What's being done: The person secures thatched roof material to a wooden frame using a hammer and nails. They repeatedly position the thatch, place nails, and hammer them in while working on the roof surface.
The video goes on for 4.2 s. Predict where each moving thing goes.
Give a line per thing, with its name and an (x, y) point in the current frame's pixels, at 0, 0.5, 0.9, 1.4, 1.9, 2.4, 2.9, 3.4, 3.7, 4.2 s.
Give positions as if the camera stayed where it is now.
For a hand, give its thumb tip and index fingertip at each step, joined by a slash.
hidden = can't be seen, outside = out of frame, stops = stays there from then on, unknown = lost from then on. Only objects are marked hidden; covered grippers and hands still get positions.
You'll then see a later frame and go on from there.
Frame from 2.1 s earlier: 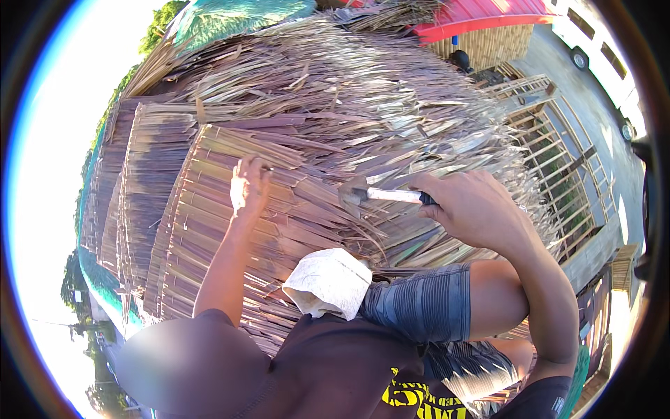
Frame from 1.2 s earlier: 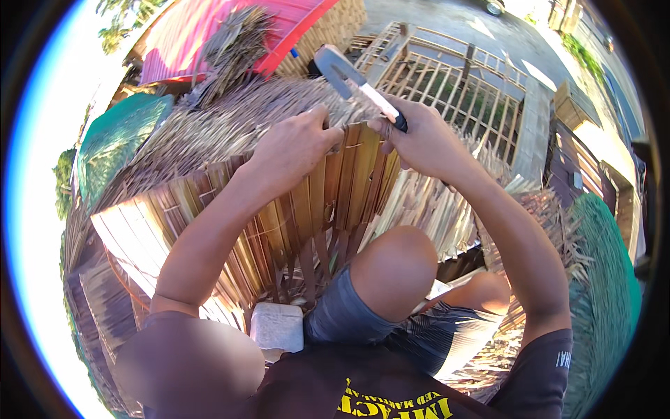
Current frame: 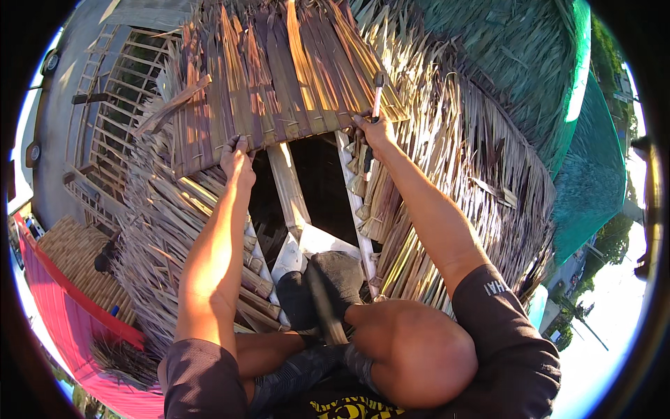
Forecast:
claw hammer with white and black handle: (377, 107) (354, 121) (370, 139) (360, 153) (366, 151) (375, 117) (315, 106) (196, 418) (220, 405) (192, 409)
brown palm thatch panel: (274, 79) (281, 90) (283, 98) (283, 98) (284, 100) (284, 98) (225, 110) stops
left hand: (243, 136)/(239, 135) (286, 162)/(281, 156) (339, 145)/(337, 139) (337, 144)/(334, 138) (300, 143)/(301, 143) (302, 143)/(301, 145) (202, 171)/(196, 162) outside (292, 382)/(282, 372) (300, 401)/(295, 393)
right hand: (353, 118)/(361, 116) (347, 136)/(357, 131) (367, 161)/(376, 150) (366, 175)/(375, 174) (371, 173)/(380, 172) (376, 150)/(383, 148) (337, 135)/(348, 126) (210, 416)/(198, 401) (231, 403)/(222, 391) (204, 408)/(195, 396)

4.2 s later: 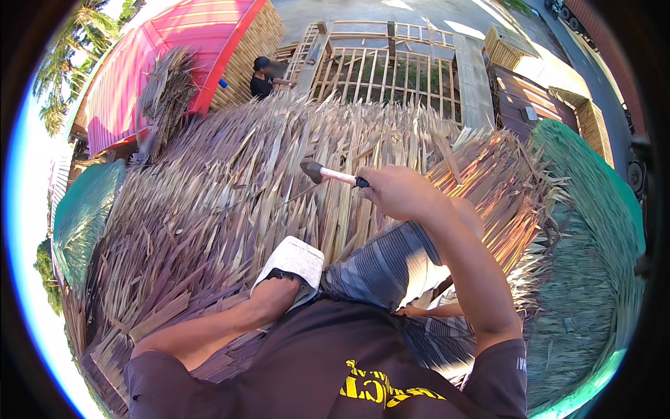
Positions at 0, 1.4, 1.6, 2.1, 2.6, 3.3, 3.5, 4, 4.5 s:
claw hammer with white and black handle: (339, 176) (454, 230) (449, 235) (456, 223) (444, 223) (448, 215) (454, 211) (463, 205) (452, 215)
brown palm thatch panel: (500, 194) (500, 194) (489, 196) (489, 194) (493, 194) (489, 197) (494, 194) (504, 173) (504, 173)
left hand: (288, 295)/(290, 288) (432, 203)/(435, 198) (424, 184)/(422, 181) (429, 180)/(430, 177) (440, 196)/(442, 193) (437, 204)/(439, 201) (439, 203)/(444, 195) (423, 224)/(435, 195) (427, 220)/(437, 194)
right hand: (363, 193)/(372, 186) (444, 241)/(446, 246) (440, 247)/(445, 251) (448, 234)/(452, 239) (437, 236)/(442, 240) (442, 226)/(446, 230) (449, 224)/(453, 228) (457, 212)/(464, 209) (453, 225)/(456, 227)

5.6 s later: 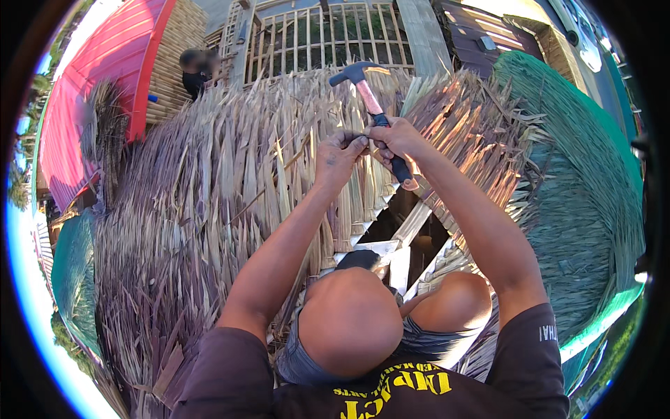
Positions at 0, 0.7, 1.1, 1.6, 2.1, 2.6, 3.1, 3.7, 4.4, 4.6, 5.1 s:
claw hammer with white and black handle: (372, 103) (143, 312) (182, 396) (136, 393) (523, 94) (522, 219) (503, 244) (466, 248) (463, 247) (459, 258) (455, 261)
brown palm thatch panel: hidden outside outside outside (274, 153) (484, 167) (476, 162) (453, 189) (454, 191) (450, 192) (447, 188)
left hand: (364, 139)/(363, 138) (180, 309)/(174, 303) (198, 409)/(194, 408) (127, 362)/(122, 358) (455, 149)/(464, 138) (443, 169)/(438, 165) (445, 177)/(443, 174) (407, 204)/(406, 201) (443, 243)/(445, 241) stops
right hand: (365, 132)/(371, 135) (175, 330)/(185, 316) (198, 399)/(192, 382) (154, 393)/(140, 383) (499, 120)/(489, 121) (502, 216)/(502, 222) (488, 241)/(487, 243) (454, 255)/(455, 258) (452, 257)/(455, 262) (448, 272)/(450, 275) (448, 272)/(449, 277)

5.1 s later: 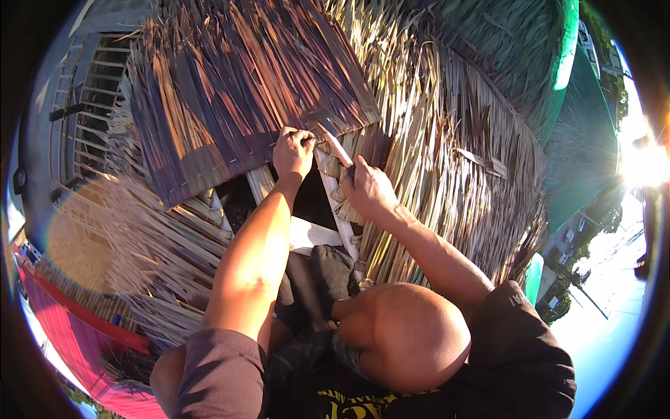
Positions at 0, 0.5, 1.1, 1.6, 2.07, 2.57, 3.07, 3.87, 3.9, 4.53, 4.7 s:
claw hammer with white and black handle: (338, 150) (347, 118) (292, 120) (226, 175) (245, 176) (222, 180) (221, 179) (127, 158) (114, 168) outside outside
left hand: (312, 140)/(308, 137) (300, 142)/(299, 121) (290, 162)/(286, 151) (193, 205)/(188, 204) (209, 183)/(204, 177) (213, 183)/(211, 181) (210, 193)/(201, 176) (186, 195)/(181, 169) (168, 193)/(161, 167) (213, 412)/(208, 410) outside
right hand: (345, 174)/(356, 170) (351, 154)/(358, 148) (285, 151)/(293, 159) (249, 192)/(251, 180) (267, 191)/(271, 180) (245, 191)/(247, 181) (237, 198)/(241, 187) (158, 176)/(173, 170) (142, 183)/(157, 176) outside outside

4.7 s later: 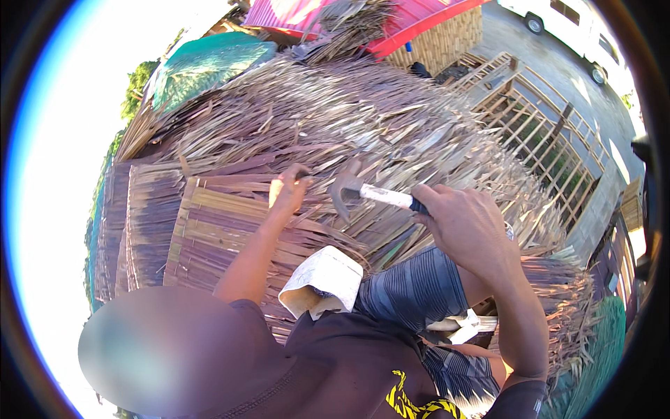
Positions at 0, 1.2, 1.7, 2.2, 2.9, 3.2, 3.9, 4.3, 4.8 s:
claw hammer with white and black handle: (385, 196) (329, 226) (525, 126) (584, 362) (475, 389) (471, 378) (472, 374) (469, 371) (466, 371)
brown palm thatch panel: (220, 236) (237, 254) (411, 202) (588, 287) (537, 358) (526, 354) stops
left hand: (311, 180)/(309, 174) (223, 214)/(221, 207) (492, 154)/(498, 150) (547, 318)/(551, 319) (510, 294)/(509, 291) (492, 290)/(491, 288) (471, 356)/(473, 354) (471, 354)/(475, 353) (477, 347)/(483, 352)
right hand: (426, 215)/(431, 202) (374, 231)/(362, 206) (520, 147)/(526, 136) (582, 342)/(581, 347) (475, 374)/(472, 377) (468, 362)/(464, 371) (462, 373)/(460, 377) (455, 374)/(450, 378) (454, 374)/(448, 379)

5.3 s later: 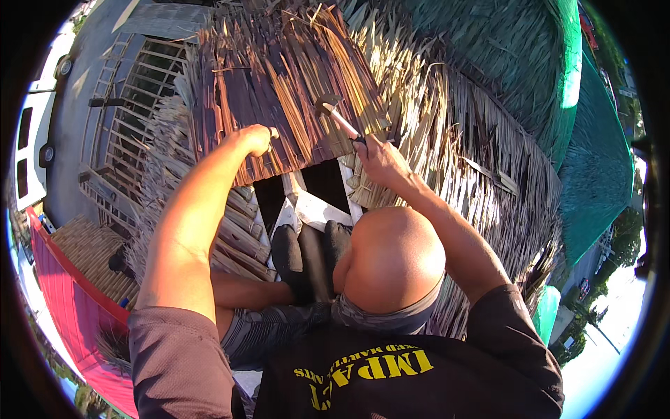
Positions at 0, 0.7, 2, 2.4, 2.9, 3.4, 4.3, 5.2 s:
claw hammer with white and black handle: (344, 125) (171, 361) (193, 377) (170, 389) (82, 335) (253, 173) (260, 180) (265, 175)
left hand: (261, 145)/(273, 133) (280, 394)/(283, 385) (291, 366)/(287, 360) (240, 402)/(240, 396) (136, 347)/(139, 324) (213, 199)/(209, 195) (251, 183)/(248, 180) (243, 188)/(240, 174)
right hand: (357, 146)/(369, 149) (190, 355)/(173, 338) (212, 368)/(190, 355) (195, 385)/(175, 370) (140, 363)/(137, 344) (273, 194)/(281, 186) (275, 201)/(284, 195) (283, 193)/(289, 184)

